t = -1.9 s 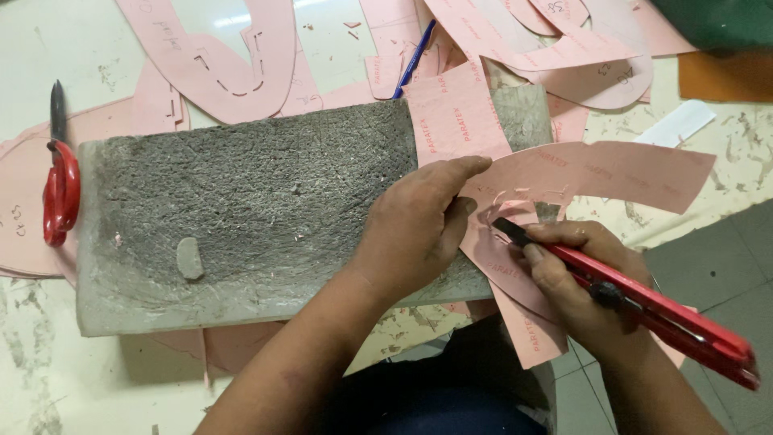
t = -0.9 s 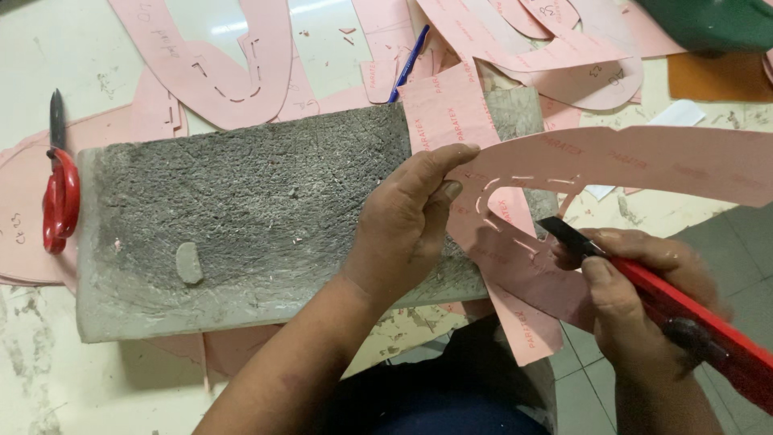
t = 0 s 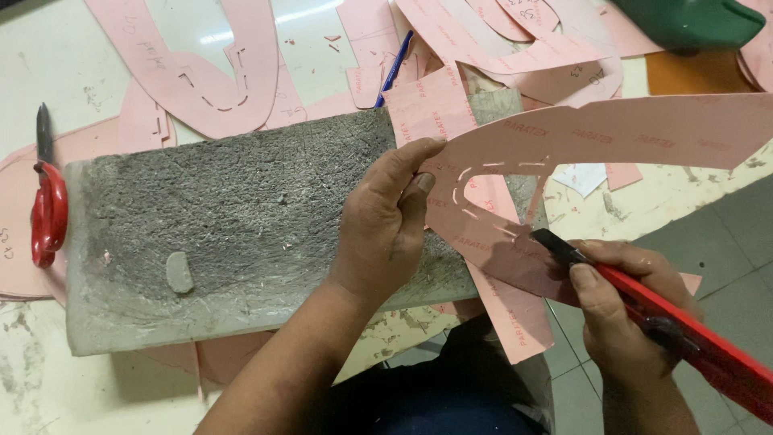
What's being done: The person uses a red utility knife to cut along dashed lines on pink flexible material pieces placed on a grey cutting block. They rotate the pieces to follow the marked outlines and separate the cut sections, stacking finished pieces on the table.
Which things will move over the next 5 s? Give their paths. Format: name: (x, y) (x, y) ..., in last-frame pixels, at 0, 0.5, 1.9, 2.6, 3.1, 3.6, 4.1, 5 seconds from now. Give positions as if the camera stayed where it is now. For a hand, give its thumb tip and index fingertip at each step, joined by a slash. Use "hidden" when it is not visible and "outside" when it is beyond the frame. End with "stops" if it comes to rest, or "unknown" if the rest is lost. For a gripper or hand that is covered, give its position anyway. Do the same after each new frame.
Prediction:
red utility knife: (658, 320) (651, 329) (606, 301) (611, 307) (614, 310) (610, 312) (615, 313) outside
pink U-shaped pattern piece marked 40: (531, 181) (536, 169) (469, 24) (472, 36) (450, 62) (339, 76) (413, 188) (438, 208)
left hand: (431, 182)/(442, 146) (428, 179)/(438, 141) (383, 157)/(380, 143) (389, 166)/(386, 150) (395, 229)/(388, 219) (379, 248)/(376, 231) (315, 290)/(311, 280) (360, 333)/(355, 274)
right hand: (586, 270)/(593, 251) (576, 278)/(580, 262) (533, 266)/(531, 249) (538, 269)/(531, 250) (542, 275)/(535, 253) (540, 277)/(534, 254) (539, 277)/(533, 257) (482, 385)/(451, 342)

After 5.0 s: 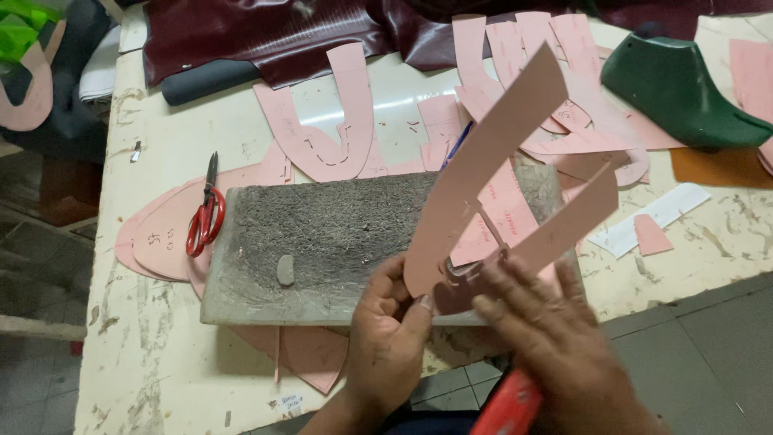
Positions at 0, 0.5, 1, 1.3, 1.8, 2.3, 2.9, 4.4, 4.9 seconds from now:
red utility knife: (510, 405) (624, 342) (493, 403) (484, 431) (587, 385) (614, 311) (588, 304) (594, 316) (636, 323)
pink U-shaped pattern piece marked 40: (489, 217) (469, 215) (459, 210) (454, 217) (496, 214) (548, 242) (551, 237) (547, 239) (549, 180)
left hand: (425, 302)/(426, 261) (408, 298)/(396, 261) (416, 316)/(406, 281) (424, 317)/(409, 281) (421, 301)/(407, 272) (475, 256)/(474, 229) (475, 251)/(473, 226) (473, 253)/(470, 229) (481, 274)/(475, 242)
right hand: (517, 346)/(494, 302) (595, 289)/(598, 242) (491, 355)/(484, 297) (472, 377)/(441, 347) (554, 365)/(552, 329) (555, 275)/(546, 257) (531, 269)/(526, 254) (531, 279)/(525, 264) (566, 321)/(541, 317)

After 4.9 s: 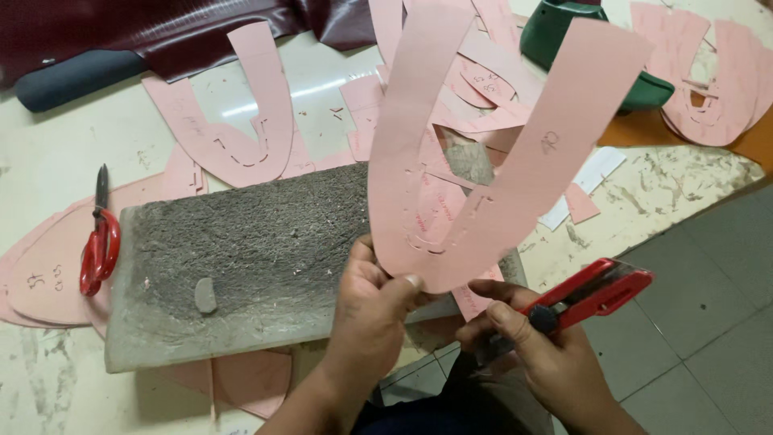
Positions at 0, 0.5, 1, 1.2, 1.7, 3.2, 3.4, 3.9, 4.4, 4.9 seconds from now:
red utility knife: (568, 304) (634, 273) outside outside outside (479, 222) (477, 221) (409, 291) (306, 347) (110, 371)
pink U-shaped pattern piece marked 40: (471, 169) (528, 170) (772, 60) (742, 84) (742, 52) hidden hidden hidden hidden hidden
pink U-shaped pattern piece with notched edge: hidden hidden hidden hidden hidden (210, 355) (210, 355) (188, 373) (163, 386) (136, 400)
left hand: (412, 279)/(404, 244) (401, 269)/(399, 247) (405, 271)/(403, 250) (404, 265)/(400, 246) (398, 263)/(396, 245) (5, 335)/(8, 326) (59, 329)/(49, 321) (71, 328)/(81, 326) (58, 329)/(73, 324) (51, 307)/(69, 319)
right hand: (504, 312)/(481, 309) (556, 269)/(545, 277) outside (741, 108)/(727, 114) (772, 54)/(771, 60) (444, 243)/(448, 218) (437, 247)/(440, 217) (408, 306)/(388, 267) (310, 353)/(285, 328) (121, 394)/(79, 355)

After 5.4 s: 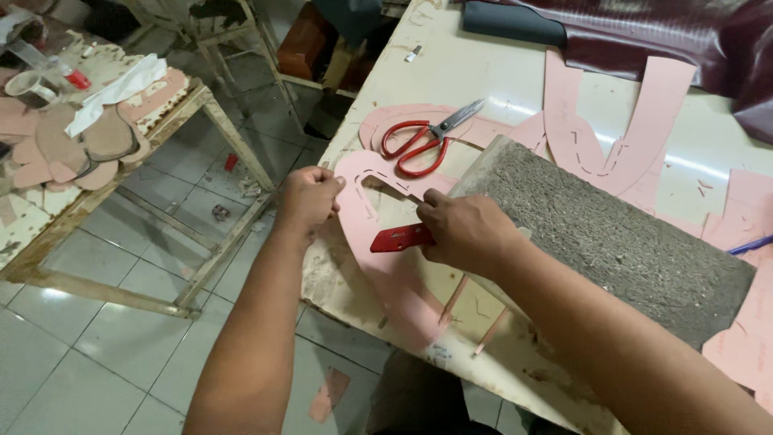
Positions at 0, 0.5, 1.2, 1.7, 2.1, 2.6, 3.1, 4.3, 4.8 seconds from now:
red utility knife: (423, 236) (527, 242) (686, 364) outside outside outside outside outside (737, 282)
grey cutting block: (616, 260) (596, 278) (657, 296) stops
pink U-shaped pattern piece with notched edge: (393, 236) (318, 243) (379, 50) (561, 63) (537, 93) stops
pink U-shaped pattern piece with dashed slots: (606, 130) (606, 130) (606, 130) (606, 130) (602, 79) (610, 47) outside (552, 51) (552, 51)
pink U-shaped pattern piece with dashed slots: hidden hidden hidden hidden (681, 138) (681, 138) (681, 138) (682, 129) (654, 129)
left hand: (348, 173)/(345, 182) (235, 203)/(240, 204) (340, 118)/(336, 106) (596, 135)/(558, 109) (626, 117)/(606, 108) outside outside (721, 206)/(701, 150) (699, 164)/(686, 122)
right hand: (427, 247)/(434, 225) (505, 264)/(505, 219) outside (746, 430)/(768, 394) (772, 399)/(761, 398) (758, 398)/(755, 409) (739, 428)/(749, 402) outside (771, 207)/outside

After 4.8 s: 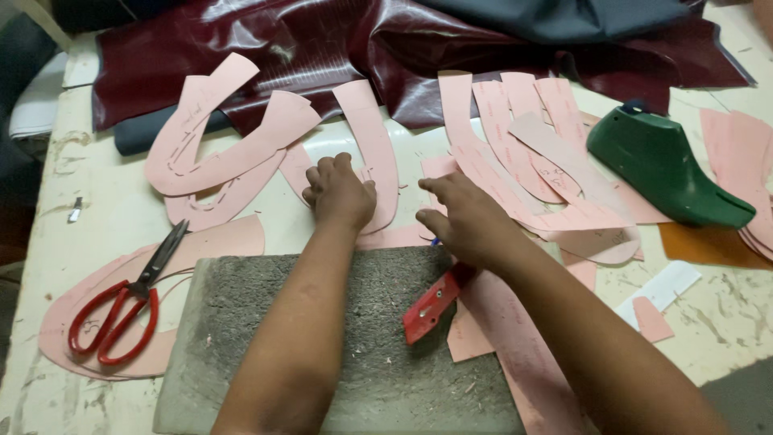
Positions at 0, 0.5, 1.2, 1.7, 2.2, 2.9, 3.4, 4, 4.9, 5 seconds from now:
red utility knife: (437, 300) (437, 300) (437, 300) (422, 292) (613, 293) (633, 353) stops
grey cutting block: (368, 344) (368, 344) (368, 344) (368, 344) (368, 344) (368, 344) (368, 344) (368, 344) (371, 382) (369, 385)
pink U-shaped pattern piece with dashed slots: (342, 163) (344, 153) (239, 146) (224, 159) stops
long irregular pink offcut: (501, 308) (501, 308) (501, 308) (501, 308) (501, 308) (501, 308) (627, 274) (680, 170) (659, 379) (659, 379)
left hand: (374, 187)/(345, 157) (332, 163)/(308, 154) (336, 183)/(327, 167) (360, 195)/(329, 163) (371, 180)/(353, 153) (501, 414)/(482, 349) outside/(457, 382) outside/(367, 395) (195, 374)/(141, 352) (192, 373)/(135, 347)
right hand: (417, 215)/(421, 181) (346, 140)/(351, 145) (266, 120)/(291, 75) (438, 332)/(450, 283) (610, 331)/(605, 323) outside outside outside outside outside

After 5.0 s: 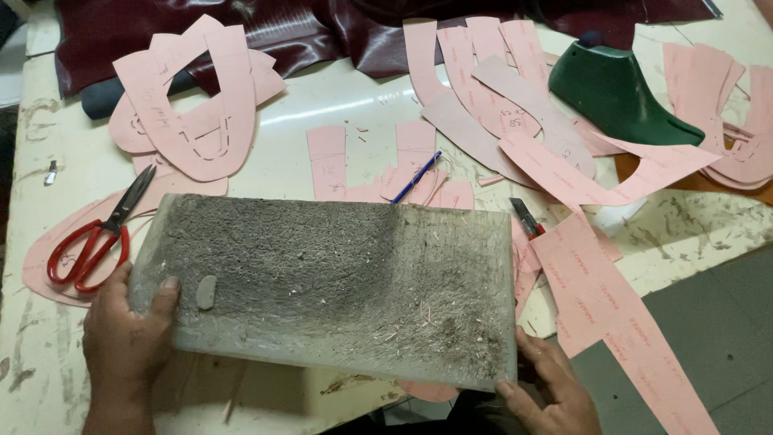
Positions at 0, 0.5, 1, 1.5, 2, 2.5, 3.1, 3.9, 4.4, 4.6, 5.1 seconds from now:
red utility knife: (529, 222) (529, 222) (529, 222) (524, 200) hidden hidden (539, 206) stops
grey cutting block: (329, 288) (323, 290) (318, 282) (318, 275) (316, 268) (326, 270) (331, 269) (327, 270) (306, 278) (302, 277) (303, 294)
long irregular pink offcut: (582, 268) (582, 272) (638, 35) (567, 83) stops
pink U-shaped pattern piece with crossbar: hidden hidden hidden hidden hidden (417, 185) (405, 174) (401, 166) outside (492, 104) (441, 265)
blue pen: (417, 178) (417, 178) (417, 178) (417, 178) (417, 178) (398, 134) (398, 113) (387, 122) stops
left hand: (172, 283)/(121, 265) (412, 236)/(397, 196) (523, 240)/(483, 215) (517, 243)/(503, 227) (526, 237)/(521, 235) (546, 259)/(529, 261) (526, 271)/(518, 254) (532, 272)/(533, 262) (496, 230)/(484, 226) (498, 206)/(491, 198) (379, 252)/(387, 223)
right hand: (505, 378)/(516, 335) (602, 292)/(632, 259) (671, 18)/(680, 1) (530, 243)/(546, 219) (503, 184)/(497, 158) (419, 185)/(396, 154) (409, 157)/(402, 123) (385, 117)/(390, 117) outside (557, 97)/(555, 104) (517, 243)/(514, 239)

